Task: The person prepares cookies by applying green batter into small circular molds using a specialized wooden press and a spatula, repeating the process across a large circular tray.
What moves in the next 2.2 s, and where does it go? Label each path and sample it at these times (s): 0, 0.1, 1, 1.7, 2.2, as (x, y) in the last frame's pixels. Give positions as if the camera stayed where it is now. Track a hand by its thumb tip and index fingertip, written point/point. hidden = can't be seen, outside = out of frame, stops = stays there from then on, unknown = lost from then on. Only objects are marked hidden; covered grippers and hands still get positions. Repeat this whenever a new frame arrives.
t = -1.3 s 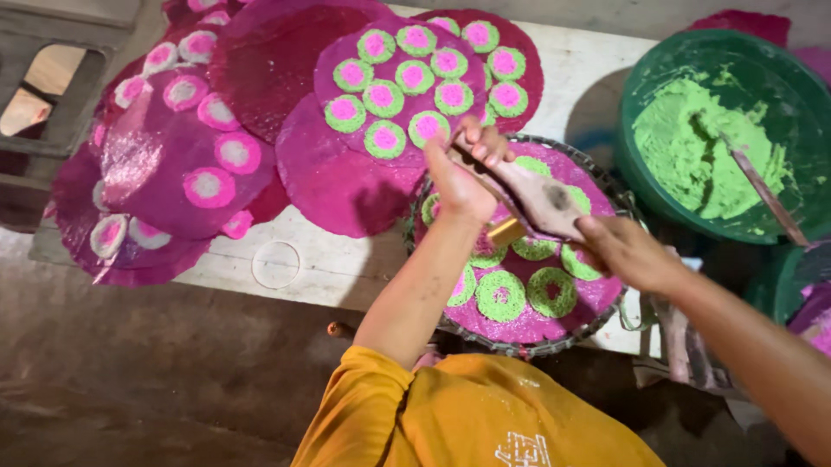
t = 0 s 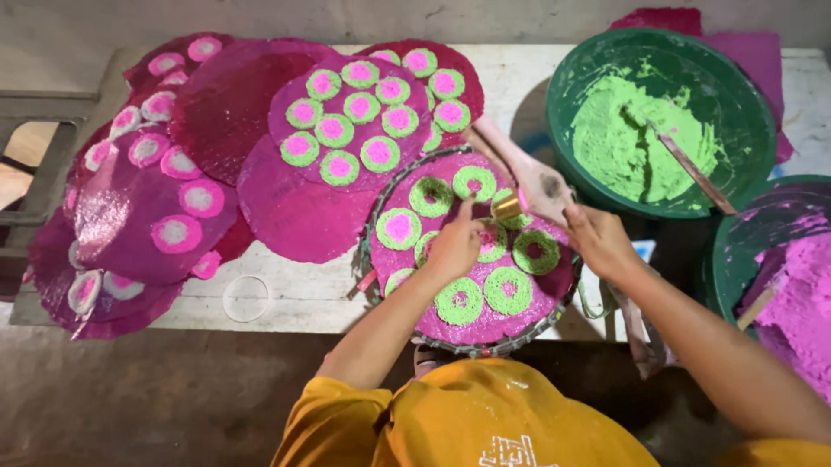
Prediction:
wooden batter press with brass nozzle: (535, 185) (548, 178) (606, 362) (689, 235) (695, 220)
short wooden spatula: (756, 307) (756, 307) (756, 307) (756, 307) outside
left hand: (478, 232)/(490, 223) (468, 238)/(486, 206) (555, 324)/(579, 310) (658, 274)/(670, 273) (691, 252)/(696, 246)
right hand: (571, 205)/(575, 236) (582, 204)/(583, 236) (664, 392)/(666, 377) outside outside

